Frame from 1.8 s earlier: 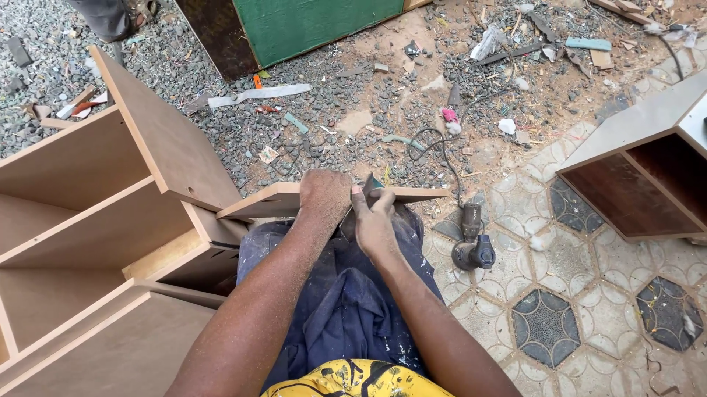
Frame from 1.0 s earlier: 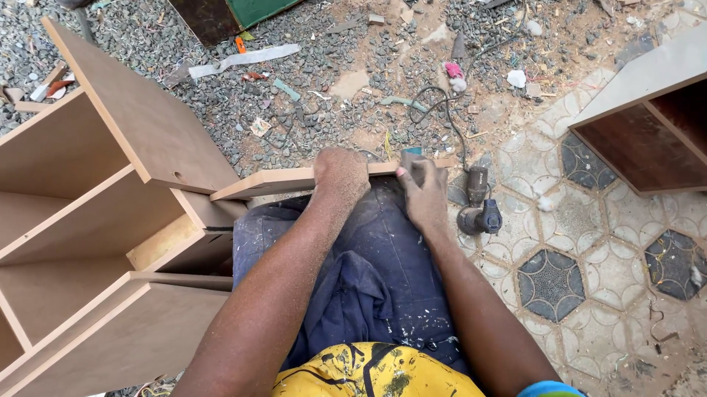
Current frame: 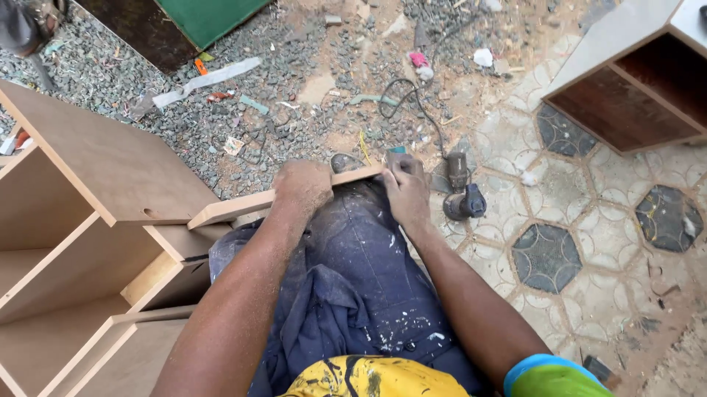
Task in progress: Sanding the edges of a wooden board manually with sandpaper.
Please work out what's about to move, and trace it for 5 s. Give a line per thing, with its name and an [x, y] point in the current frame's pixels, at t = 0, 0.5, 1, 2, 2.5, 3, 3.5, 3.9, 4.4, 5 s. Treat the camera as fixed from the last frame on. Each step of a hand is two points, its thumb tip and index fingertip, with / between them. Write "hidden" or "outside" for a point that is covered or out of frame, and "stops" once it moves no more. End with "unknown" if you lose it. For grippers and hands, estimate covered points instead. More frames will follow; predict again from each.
folded gray and teal sandpaper: [398, 160] [385, 170] [376, 179] [395, 169] [412, 157] [408, 151] [410, 156] [430, 153] [414, 124] [366, 143]
left hand: [318, 190]/[314, 189] [317, 190]/[311, 188] [318, 184]/[320, 191] [317, 199]/[309, 203] [319, 188]/[314, 192] [325, 184]/[322, 187] [327, 188]/[324, 192] [324, 184]/[324, 193] [319, 192]/[314, 198] [326, 192]/[322, 200]
right hand: [385, 173]/[387, 164] [370, 189]/[377, 174] [365, 202]/[370, 182] [402, 184]/[386, 167] [420, 169]/[403, 152] [402, 172]/[409, 143] [387, 139]/[412, 159] [424, 139]/[442, 152] [413, 108]/[418, 117] [361, 129]/[366, 128]

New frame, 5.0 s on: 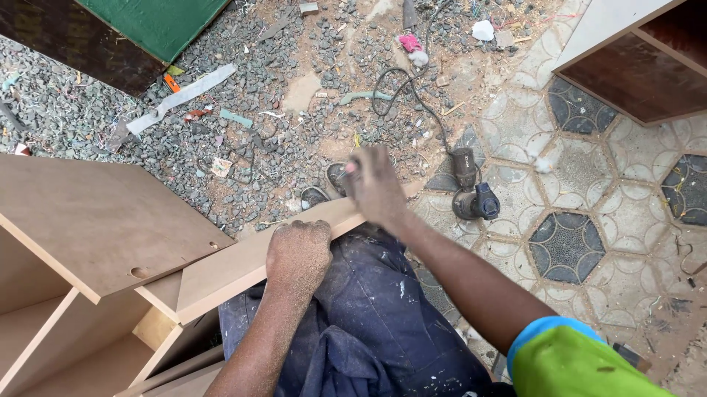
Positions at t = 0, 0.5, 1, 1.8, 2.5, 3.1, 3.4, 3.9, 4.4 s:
light brown wooden board: [296, 234] [300, 239] [304, 236] [307, 233] stops
folded gray and teal sandpaper: [353, 176] [375, 173] [391, 197] [385, 211] [422, 186] [351, 206] [406, 180] [373, 210] [407, 178]
left hand: [317, 239]/[313, 247] [317, 237]/[317, 250] [317, 231]/[319, 241] [318, 229]/[320, 237] [321, 233]/[320, 238] [323, 231]/[321, 235] [321, 234]/[319, 237] [324, 232]/[321, 235] [329, 228]/[325, 232]
right hand: [346, 163]/[352, 158] [369, 160]/[379, 155] [405, 214]/[380, 187] [384, 231]/[381, 200] [419, 205]/[420, 182] [377, 221]/[349, 210] [400, 185]/[407, 173] [355, 238]/[378, 191] [384, 155]/[400, 174]

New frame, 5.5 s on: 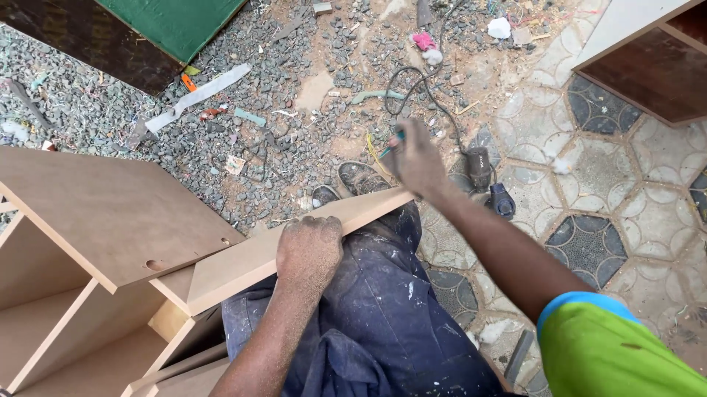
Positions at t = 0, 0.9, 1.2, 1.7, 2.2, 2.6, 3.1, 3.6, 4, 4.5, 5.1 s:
light brown wooden board: [302, 236] [305, 230] [306, 233] [316, 237] [322, 233] [320, 230] [322, 232] [325, 231] [324, 230] stops
folded gray and teal sandpaper: [394, 149] [400, 164] [334, 195] [354, 203] [417, 184] [390, 213] [431, 198] [417, 213] [396, 194] [436, 160] [410, 193]
left hand: [326, 232]/[327, 240] [328, 234]/[324, 240] [329, 232]/[326, 239] [334, 226]/[333, 235] [334, 230]/[336, 239] [332, 227]/[334, 232] [339, 226]/[338, 234] stops
right hand: [387, 134]/[394, 127] [387, 154]/[387, 147] [351, 158]/[355, 154] [380, 169]/[384, 167] [407, 179]/[422, 176] [382, 238]/[391, 203] [421, 224]/[434, 188] [407, 237]/[421, 198] [385, 195]/[418, 188] [417, 171]/[442, 155] [405, 226]/[411, 196]

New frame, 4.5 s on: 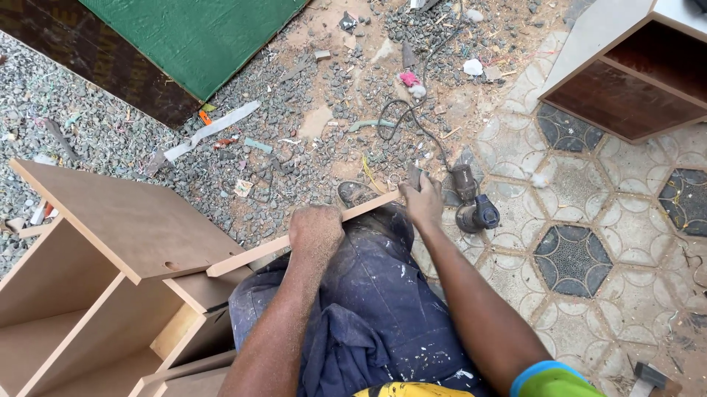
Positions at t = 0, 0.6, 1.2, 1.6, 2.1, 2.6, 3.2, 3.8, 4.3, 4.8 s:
light brown wooden board: [314, 228] [311, 228] [310, 232] [298, 239] [256, 249] [263, 245] [262, 251] [266, 252] [278, 244] [286, 236]
folded gray and teal sandpaper: [414, 178] [391, 198] [414, 196] [402, 190] [364, 196] [357, 204] [354, 212] [338, 210] [361, 204] [338, 220]
left hand: [328, 221]/[328, 231] [329, 223]/[327, 236] [326, 222]/[326, 233] [289, 242]/[290, 250] [255, 234]/[246, 237] [268, 222]/[271, 224] [265, 227]/[267, 226] [274, 237]/[269, 237] [269, 238]/[269, 238] [291, 222]/[295, 227]
right hand: [398, 185]/[420, 175] [386, 227]/[392, 202] [404, 215]/[417, 191] [402, 208]/[397, 184] [375, 215]/[360, 192] [360, 234]/[358, 190] [354, 233]/[351, 201] [347, 238]/[334, 201] [365, 229]/[358, 199] [348, 249]/[334, 212]

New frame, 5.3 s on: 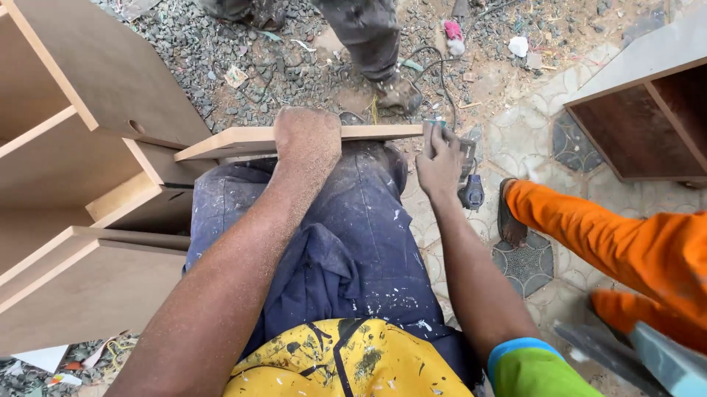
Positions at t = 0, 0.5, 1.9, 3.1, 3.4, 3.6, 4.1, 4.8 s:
light brown wooden board: [307, 138] [309, 138] [303, 142] [341, 106] [339, 105] [326, 107] [330, 123] [338, 137]
folded gray and teal sandpaper: [434, 135] [389, 136] [206, 135] [344, 66] [452, 126] [441, 114] [363, 86] [399, 114]
left hand: [323, 131]/[320, 141] [327, 131]/[322, 134] [278, 131]/[252, 119] [315, 87]/[315, 78] [287, 87]/[283, 70] [268, 94]/[264, 77] [276, 118]/[275, 103] [295, 131]/[307, 125]
right hand: [423, 158]/[434, 125] [386, 164]/[384, 125] [205, 180]/[202, 119] [353, 55]/[360, 36] [454, 122]/[451, 119] [444, 114]/[436, 118] [369, 68]/[378, 57] [408, 102]/[403, 98]

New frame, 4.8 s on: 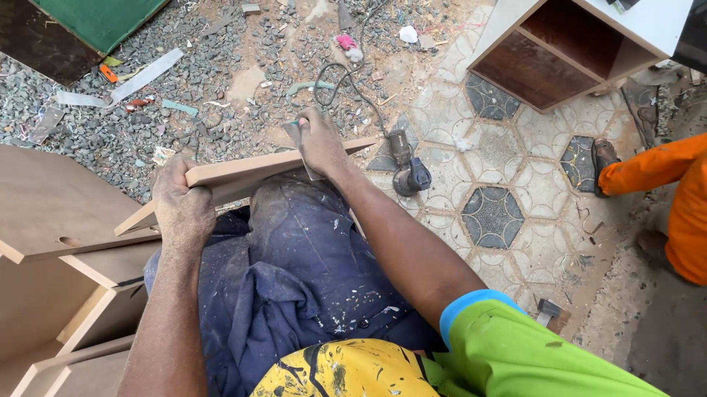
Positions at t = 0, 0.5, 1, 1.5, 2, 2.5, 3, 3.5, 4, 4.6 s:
light brown wooden board: [243, 179] [248, 183] [239, 189] [238, 180] [259, 173] [289, 140] [231, 157] [219, 166] [228, 187] [223, 196]
folded gray and teal sandpaper: [298, 135] [229, 131] [219, 169] [237, 160] [265, 133] [287, 118] [297, 116] [297, 118] [298, 146] [207, 189]
left hand: [198, 190]/[207, 180] [205, 197]/[209, 189] [246, 174]/[242, 164] [250, 178]/[235, 166] [238, 197]/[232, 192] [217, 192]/[216, 189] [171, 156]/[147, 155] [179, 159]/[151, 162] [203, 187]/[176, 188] [244, 188]/[220, 190]
right hand: [301, 122]/[298, 119] [229, 120]/[228, 108] [199, 186]/[206, 150] [231, 163]/[212, 131] [263, 152]/[245, 146] [286, 135]/[288, 135] [295, 141]/[293, 123] [301, 139]/[286, 119] [304, 159]/[288, 143] [243, 189]/[180, 174]

